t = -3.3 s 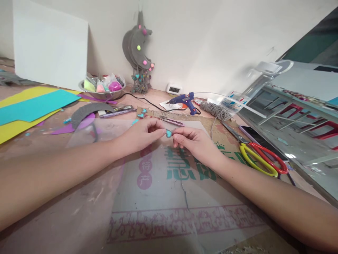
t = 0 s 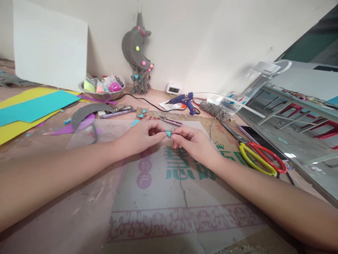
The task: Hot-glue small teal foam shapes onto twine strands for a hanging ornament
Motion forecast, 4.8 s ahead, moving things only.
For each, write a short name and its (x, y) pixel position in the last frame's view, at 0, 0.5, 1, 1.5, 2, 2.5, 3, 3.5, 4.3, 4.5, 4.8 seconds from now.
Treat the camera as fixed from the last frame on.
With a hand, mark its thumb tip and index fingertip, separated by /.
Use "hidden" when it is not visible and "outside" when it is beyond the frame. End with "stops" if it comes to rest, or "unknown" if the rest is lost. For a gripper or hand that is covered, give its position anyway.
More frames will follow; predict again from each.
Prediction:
short gray twine strand: (173, 131) (172, 136) (172, 133) (173, 130) (172, 135) (174, 131) (171, 135) (174, 130) (175, 127) (182, 137) (185, 137)
pink thread snips: (172, 122) (172, 122) (172, 122) (172, 122) (172, 122) (172, 122) (172, 122) (172, 122) (172, 123) (179, 122) (208, 99)
right hand: (172, 135)/(171, 138) (172, 136)/(172, 140) (172, 135)/(174, 138) (175, 131)/(174, 137) (171, 137)/(173, 140) (177, 131)/(174, 138) (171, 136)/(173, 140) (176, 130)/(175, 138) (180, 129)/(176, 126) (188, 123)/(179, 120) (210, 103)/(202, 99)

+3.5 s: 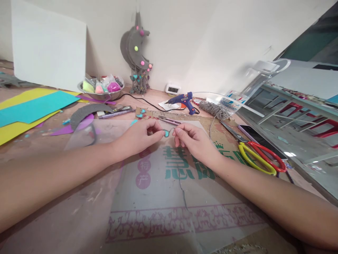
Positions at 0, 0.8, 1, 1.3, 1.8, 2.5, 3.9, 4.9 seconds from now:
short gray twine strand: (173, 130) (174, 127) (181, 137) (184, 137) (175, 127) (173, 127) (178, 135) (178, 135)
pink thread snips: (171, 121) (172, 123) (179, 122) (207, 98) (172, 139) (175, 133) (188, 125) (185, 134)
left hand: (163, 133)/(160, 137) (164, 134)/(161, 137) (165, 133)/(162, 137) (164, 132)/(161, 136) (163, 128)/(160, 131) (163, 132)/(161, 136) (163, 133)/(163, 136) (167, 138)/(170, 138)
right hand: (175, 129)/(174, 138) (179, 129)/(175, 126) (187, 123)/(178, 119) (209, 103)/(201, 99) (177, 143)/(169, 134) (179, 136)/(172, 130) (182, 130)/(178, 123) (173, 136)/(176, 142)

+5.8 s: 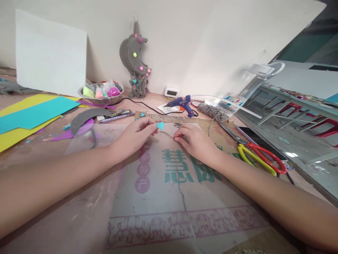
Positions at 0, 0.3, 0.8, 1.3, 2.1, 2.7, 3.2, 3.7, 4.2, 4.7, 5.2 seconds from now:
small teal foam heart: (161, 126) (168, 139) (154, 118) (155, 122) (156, 121) (162, 127) (158, 122) (163, 132) (162, 129) (153, 117) (156, 120)
short gray twine strand: (170, 136) (175, 137) (172, 131) (172, 132) (168, 131) (166, 130) stops
left hand: (156, 125)/(157, 133) (164, 137)/(163, 143) (152, 122)/(152, 129) (155, 122)/(152, 130) (153, 122)/(151, 129) (161, 129)/(157, 136) (154, 122)/(156, 129) (161, 130)/(158, 138) (162, 127)/(162, 131) (150, 113)/(149, 123) (154, 117)/(152, 127)
right hand: (175, 139)/(175, 139) (177, 137)/(174, 139) (214, 124)/(198, 132) (216, 174)/(188, 163) (162, 174)/(148, 165) (159, 136)/(152, 123) (168, 131)/(164, 134) (166, 128)/(165, 130) (167, 127)/(166, 131) (183, 107)/(185, 109) (186, 108)/(188, 103)

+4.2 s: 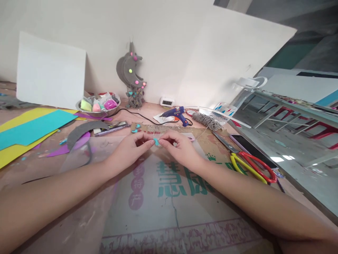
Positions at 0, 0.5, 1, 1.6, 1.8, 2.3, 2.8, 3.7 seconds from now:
small teal foam heart: (156, 142) (147, 130) (149, 133) (150, 135) (153, 142) (152, 150) stops
blue hot glue gun: (176, 113) (176, 113) (176, 112) (183, 112) (179, 110) (176, 113) stops
left hand: (156, 141)/(156, 144) (144, 127)/(143, 136) (147, 131)/(146, 140) (147, 132)/(147, 140) (151, 139)/(151, 146) (153, 158)/(149, 155) (139, 143)/(139, 142) (152, 135)/(148, 143)
right hand: (161, 140)/(160, 143) (176, 119)/(178, 121) (181, 118)/(182, 113) (178, 118)/(181, 117) (176, 117)/(179, 115) (179, 128)/(183, 119) (159, 143)/(159, 145) (167, 134)/(163, 135)

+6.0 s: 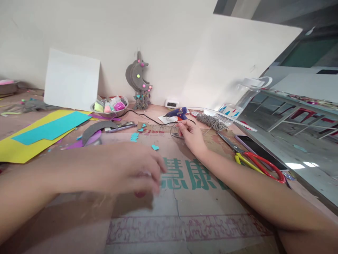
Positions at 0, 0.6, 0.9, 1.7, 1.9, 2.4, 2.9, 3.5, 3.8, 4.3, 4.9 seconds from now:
small teal foam heart: (155, 147) (157, 148) (154, 144) (155, 143) (156, 142) (159, 141) stops
short gray twine strand: (174, 131) (167, 134) (171, 145) (164, 151) (164, 151) (162, 150) (163, 150) (164, 149) (164, 151) (162, 150) (167, 145)
left hand: (161, 175)/(152, 171) (159, 150)/(159, 149) (157, 147)/(155, 147) (154, 140)/(147, 150) (155, 139)/(148, 149) (157, 138)/(159, 140) (155, 136)/(158, 139) (158, 141)/(157, 145) (158, 143)/(159, 145) (153, 143)/(163, 146) (165, 151)/(160, 161)
right hand: (179, 123)/(177, 127) (180, 121)/(178, 127) (186, 134)/(184, 134) (170, 146)/(168, 146) (166, 142)/(166, 143) (163, 141)/(163, 144) (163, 141)/(162, 144) (168, 138)/(165, 139) (169, 146)/(169, 148) (171, 142)/(168, 147) (173, 139)/(162, 139)

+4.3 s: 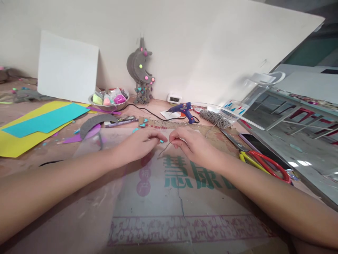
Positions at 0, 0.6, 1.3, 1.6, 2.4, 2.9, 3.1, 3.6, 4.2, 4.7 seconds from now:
short gray twine strand: (166, 147) (172, 142) (186, 137) (173, 136) (171, 140) (182, 151) (182, 151) (172, 137) (170, 138) (175, 144)
left hand: (157, 139)/(167, 142) (171, 148)/(165, 159) (179, 222)/(212, 240) (163, 136)/(166, 132) (161, 142)/(163, 135) (165, 151)/(169, 145) (164, 150)/(169, 145) (164, 144)/(168, 135) (162, 137)/(164, 134) (159, 132)/(157, 138)
right hand: (176, 139)/(173, 144) (179, 136)/(167, 135) (187, 123)/(179, 122) (181, 133)/(170, 129) (177, 131)/(173, 130) (197, 190)/(206, 196) (192, 194)/(205, 204) (175, 130)/(173, 132) (168, 138)/(168, 144) (183, 122)/(184, 124)

